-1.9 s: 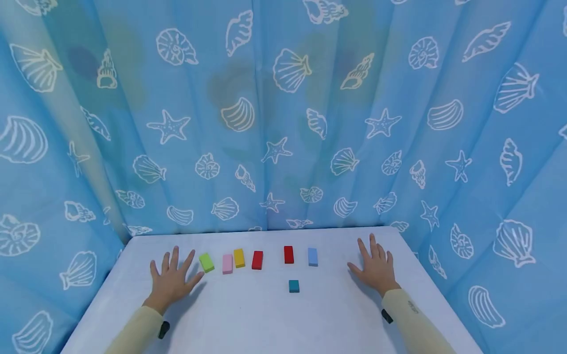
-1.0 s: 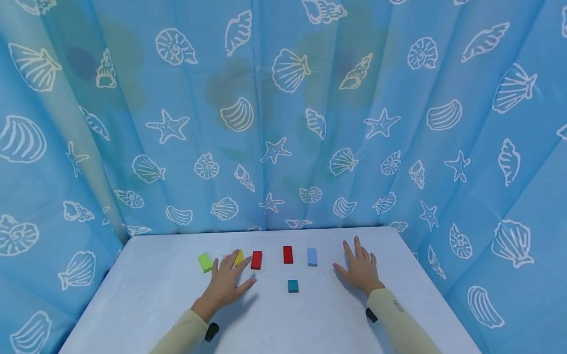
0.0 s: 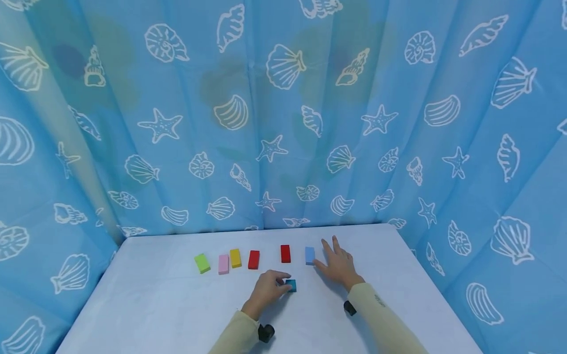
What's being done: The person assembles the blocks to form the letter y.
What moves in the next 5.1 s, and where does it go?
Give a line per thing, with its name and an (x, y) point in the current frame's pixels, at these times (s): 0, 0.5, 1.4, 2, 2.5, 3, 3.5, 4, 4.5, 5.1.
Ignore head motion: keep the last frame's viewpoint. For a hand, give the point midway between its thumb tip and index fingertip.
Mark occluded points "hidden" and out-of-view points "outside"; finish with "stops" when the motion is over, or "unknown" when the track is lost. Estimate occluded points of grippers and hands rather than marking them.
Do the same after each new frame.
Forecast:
teal square block: (291, 285) (293, 285) (294, 285) (295, 286) (298, 284) (298, 282) (302, 282) (309, 278) stops
left hand: (296, 279) (297, 280) (297, 280) (299, 282) (306, 281) (304, 278) (307, 276) (313, 274) stops
right hand: (322, 248) (314, 249) (312, 250) (312, 250) (311, 250) (311, 249) (312, 252) stops

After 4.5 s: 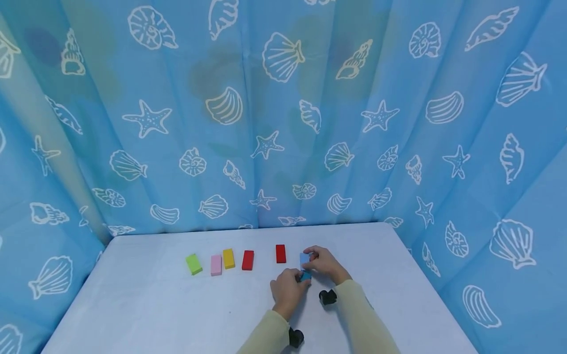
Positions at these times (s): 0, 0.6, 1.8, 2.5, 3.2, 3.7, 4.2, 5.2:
right hand: (307, 255) (307, 256) (307, 256) (308, 252) (307, 243) (293, 243) (285, 247) (282, 251)

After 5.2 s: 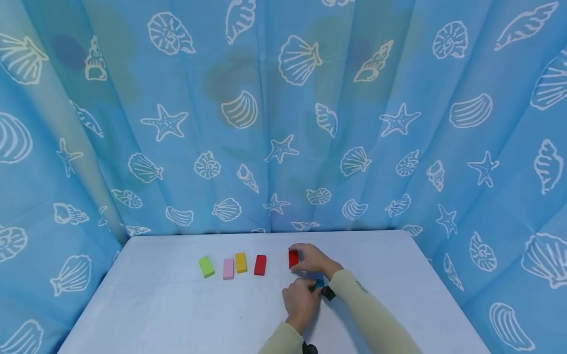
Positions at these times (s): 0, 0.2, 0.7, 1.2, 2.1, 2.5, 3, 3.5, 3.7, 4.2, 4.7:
red rectangular block: (293, 259) (293, 258) (296, 256) (306, 250) (317, 249) stops
right hand: (295, 256) (295, 256) (297, 253) (306, 246) (320, 243) stops

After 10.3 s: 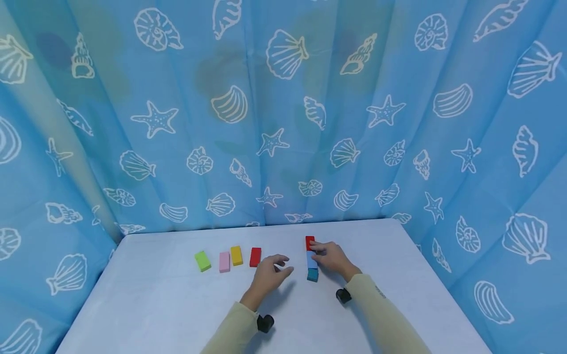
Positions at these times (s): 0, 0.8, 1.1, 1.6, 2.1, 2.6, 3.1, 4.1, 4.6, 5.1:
red rectangular block: (255, 257) (255, 257) (255, 257) (255, 257) (256, 258) (256, 257) (259, 258) (269, 263) (276, 264) (284, 266)
left hand: (295, 261) (265, 242) (264, 245) (266, 249) (262, 249) (265, 252) (266, 253) (273, 256) (279, 258) (288, 259)

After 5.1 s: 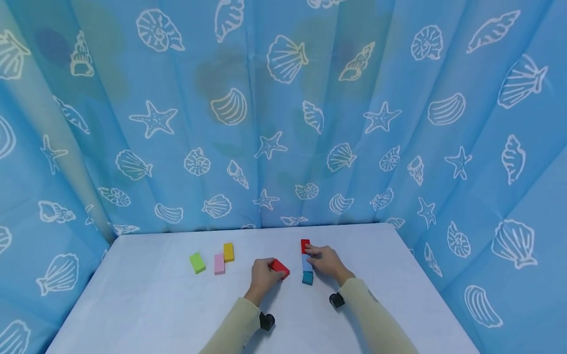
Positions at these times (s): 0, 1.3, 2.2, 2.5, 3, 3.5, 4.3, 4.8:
red rectangular block: (280, 268) (290, 271) stops
left hand: (283, 262) (294, 264) (298, 264) (298, 264) (298, 263) (297, 262) (290, 261) (270, 256)

